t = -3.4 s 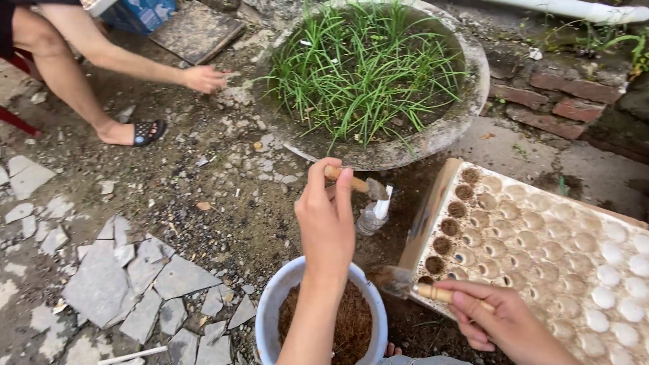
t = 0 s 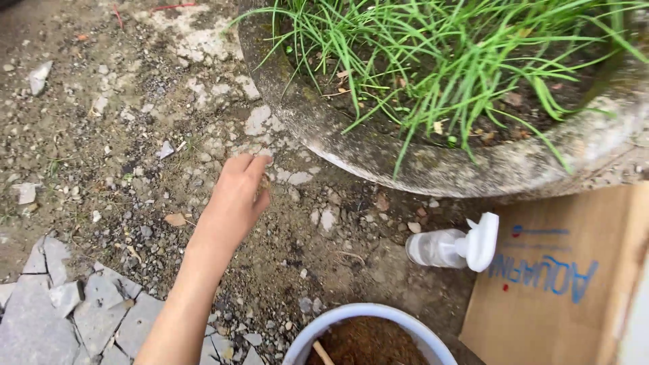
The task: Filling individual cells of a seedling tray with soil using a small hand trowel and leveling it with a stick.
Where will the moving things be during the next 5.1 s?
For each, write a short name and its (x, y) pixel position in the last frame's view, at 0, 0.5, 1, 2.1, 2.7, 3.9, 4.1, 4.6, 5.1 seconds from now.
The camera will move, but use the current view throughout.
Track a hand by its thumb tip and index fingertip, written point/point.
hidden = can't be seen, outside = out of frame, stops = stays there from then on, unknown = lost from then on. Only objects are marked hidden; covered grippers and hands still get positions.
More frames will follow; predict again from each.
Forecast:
small pointed trowel with wooden handle: (323, 354) (323, 354) (323, 354) (323, 354) (323, 354) (323, 354) (323, 354) outside outside
small gold cap of seeds: (262, 189) outside hidden hidden hidden (431, 292) stops

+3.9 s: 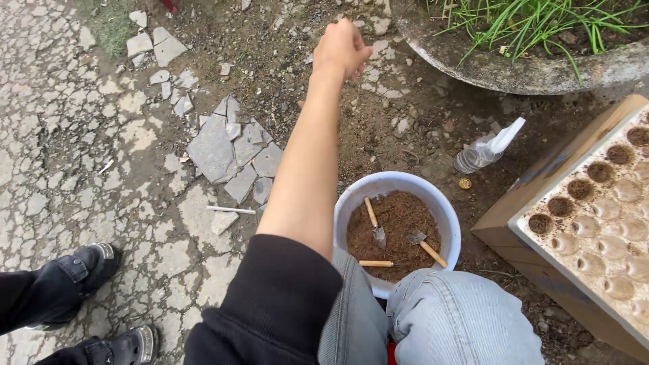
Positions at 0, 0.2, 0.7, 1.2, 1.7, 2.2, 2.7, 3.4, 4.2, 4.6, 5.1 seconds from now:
small pointed trowel with wooden handle: (374, 222) (374, 222) (379, 229) (381, 235) (382, 237) (372, 231) (380, 223) (371, 229) (372, 226) (373, 229) (359, 227)
small flat shovel with wooden handle: (427, 247) (427, 247) (425, 242) (427, 233) (418, 223) (413, 221) (408, 220) (408, 222) (406, 223) (409, 224) (419, 226)
left hand: (365, 50)/(363, 53) (360, 96)/(365, 97) (369, 214)/(373, 209) (368, 217)/(371, 212) (369, 211)/(371, 208) (355, 215)/(353, 216) (367, 220)/(364, 223) (358, 225)/(358, 226) (361, 224)/(362, 223) (360, 225)/(361, 222) (345, 220)/(345, 216)
right hand: (486, 318)/(489, 307) (552, 278)/(535, 265) (434, 266)/(440, 255) (446, 258)/(442, 247) (437, 248)/(433, 234) (427, 241)/(429, 238) (420, 234)/(421, 231) (421, 236)/(421, 231) (418, 239)/(418, 233) (427, 239)/(424, 233) (442, 246)/(436, 234)

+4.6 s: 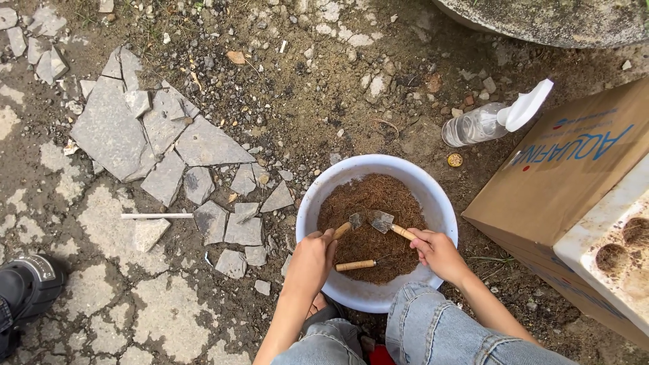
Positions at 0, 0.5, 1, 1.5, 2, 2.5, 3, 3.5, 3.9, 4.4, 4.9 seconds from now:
small pointed trowel with wooden handle: (346, 227) (330, 233) (304, 234) hidden outside outside hidden (463, 157) (513, 154) (614, 201) (609, 196)
small flat shovel with wooden handle: (394, 228) (414, 241) (500, 270) outside outside outside outside (607, 264) (568, 255) (569, 262) (555, 254)
left hand: (336, 244)/(335, 236) (315, 247)/(314, 238) (266, 246)/(265, 222) unknown
right hand: (417, 243)/(410, 232) (442, 260)/(431, 242) (565, 314)/(529, 275) outside outside outside outside outside outside/(615, 255) outside/(613, 265) (645, 305)/(601, 257)

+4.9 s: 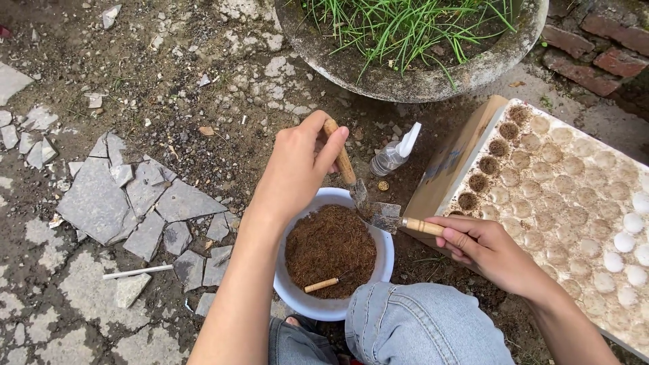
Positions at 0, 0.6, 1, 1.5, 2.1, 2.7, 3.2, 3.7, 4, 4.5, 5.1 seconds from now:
small pointed trowel with wooden handle: (346, 167) (334, 153) (360, 159) (364, 157) (371, 159) (371, 158) (372, 160) (372, 159) (374, 160) (376, 160) (378, 155)
small flat shovel with wooden handle: (406, 222) (541, 174) (582, 128) (599, 114) (582, 110) (612, 110) (592, 106) (584, 98) (582, 104) (594, 91) (616, 98)
left hand: (346, 132)/(336, 152) (327, 117)/(326, 141) (359, 128)/(352, 146) (364, 128)/(357, 145) (373, 129)/(365, 145) (373, 132)/(365, 147) (374, 133)/(367, 145) stops
right hand: (448, 238)/(429, 219) (592, 195)/(567, 175) (624, 142)/(604, 142) (640, 123)/(625, 121) (614, 106)/(597, 111) (635, 104)/(643, 133) (623, 104)/(611, 133) (610, 86)/(598, 108) (604, 91)/(586, 109) (613, 76)/(621, 107) (646, 86)/(623, 101)

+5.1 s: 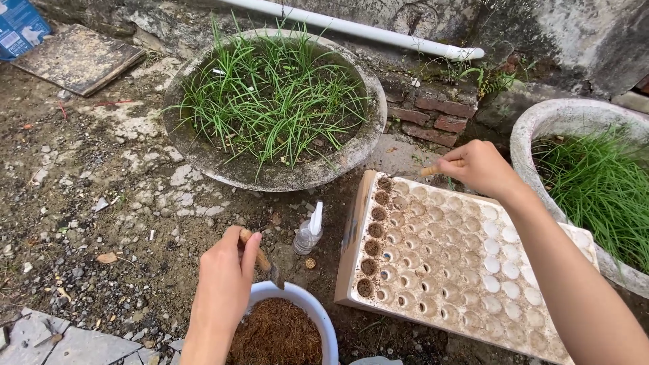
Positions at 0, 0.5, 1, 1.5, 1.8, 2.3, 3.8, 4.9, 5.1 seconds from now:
small pointed trowel with wooden handle: (263, 260) (357, 208) (385, 181) (383, 180) (379, 176) (375, 182) (312, 244) (329, 239) (337, 236)
small flat shovel with wooden handle: (422, 172) (419, 182) (421, 185) (420, 191) (423, 187) (422, 187) (427, 215) (417, 215) (425, 210)
left hand: (256, 238)/(256, 252) (350, 216)/(348, 201) (385, 188)/(381, 179) (385, 183)/(381, 175) (378, 179)/(374, 171) (377, 186)/(373, 180) (303, 254)/(299, 239) (327, 243)/(321, 230) (335, 237)/(328, 226)
right hand: (432, 163)/(427, 172) (429, 182)/(423, 183) (427, 191)/(425, 185) (431, 197)/(430, 191) (436, 192)/(435, 187) (434, 193)/(435, 187) (436, 217)/(431, 214) (427, 222)/(425, 220) (436, 219)/(434, 215)

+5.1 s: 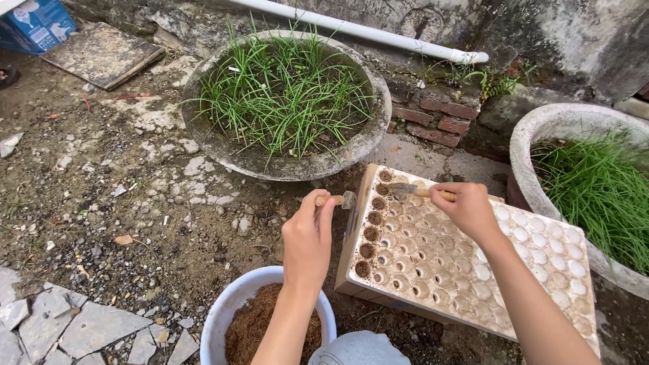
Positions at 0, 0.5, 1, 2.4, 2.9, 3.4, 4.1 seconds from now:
small pointed trowel with wooden handle: (337, 201) (344, 199) (321, 198) (275, 234) (220, 333) (229, 330) (234, 337)
small flat shovel with wooden handle: (419, 192) (412, 197) (398, 193) (359, 254) (283, 313) (275, 320) (277, 321)
left hand: (335, 201)/(329, 193) (344, 198)/(340, 193) (320, 195)/(316, 189) (276, 222)/(278, 237) (220, 333)/(220, 330) (229, 334)/(228, 332) (232, 340)/(230, 339)
right hand: (428, 200)/(426, 197) (419, 201)/(419, 198) (408, 201)/(404, 196) (385, 267)/(377, 253) (296, 313)/(293, 307) (283, 319)/(281, 314) (286, 322)/(285, 317)

